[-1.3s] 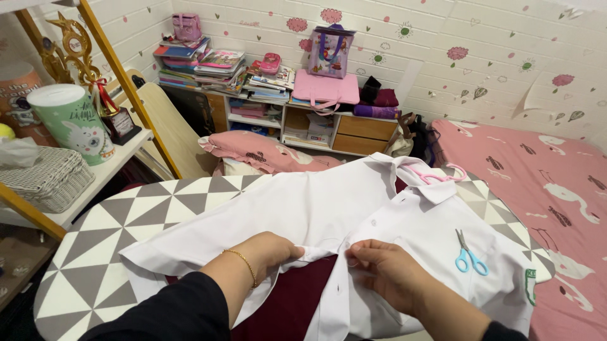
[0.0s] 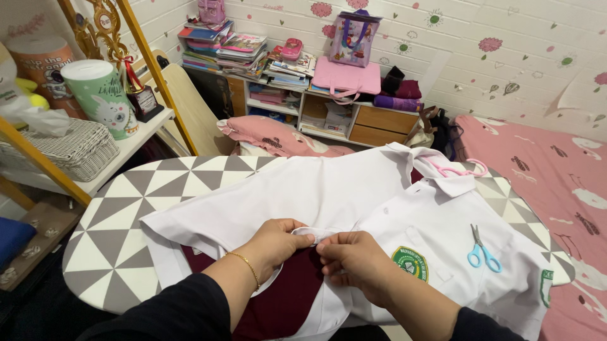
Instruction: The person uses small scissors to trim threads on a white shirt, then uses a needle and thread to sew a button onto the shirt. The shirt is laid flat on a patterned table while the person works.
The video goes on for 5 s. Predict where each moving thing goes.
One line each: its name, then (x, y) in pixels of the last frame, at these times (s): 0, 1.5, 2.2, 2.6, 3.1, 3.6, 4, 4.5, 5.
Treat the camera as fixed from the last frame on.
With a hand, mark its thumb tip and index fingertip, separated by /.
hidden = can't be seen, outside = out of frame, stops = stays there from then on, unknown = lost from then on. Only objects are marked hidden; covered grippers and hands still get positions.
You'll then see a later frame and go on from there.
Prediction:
sewing needle with white thread: hidden (318, 241) (322, 235) (329, 225) (329, 221) (332, 222) (351, 203) (382, 152) (361, 184)
right hand: (318, 248)/(320, 253) (324, 247)/(322, 254) (339, 230)/(342, 232) (331, 223)/(332, 231) (351, 210)/(343, 216) (335, 218)/(327, 230) (362, 187)/(355, 195) (404, 148)/(400, 153) (381, 171)/(377, 169)

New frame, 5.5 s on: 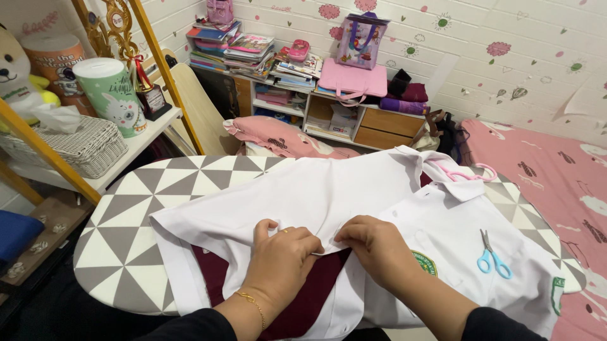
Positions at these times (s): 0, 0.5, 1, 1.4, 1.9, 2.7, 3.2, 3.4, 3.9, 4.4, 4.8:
right hand: (346, 241)/(339, 239) (342, 244)/(335, 244) (347, 246)/(333, 246) (350, 247)/(332, 246) (344, 247)/(334, 245) (344, 248)/(333, 246) (347, 249)/(334, 248) (348, 249)/(334, 247) (347, 250)/(334, 248) (348, 251)/(335, 251) (344, 240)/(329, 243)

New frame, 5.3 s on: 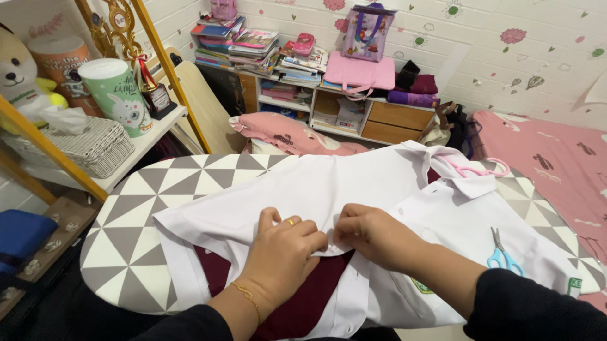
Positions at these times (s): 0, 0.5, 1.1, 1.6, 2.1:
left hand: (315, 258)/(319, 250) (319, 252)/(323, 249) (330, 230)/(330, 230) stops
right hand: (344, 244)/(340, 243) (337, 246)/(333, 243) (344, 222)/(344, 210) (333, 228)/(337, 229) (329, 222)/(333, 220)

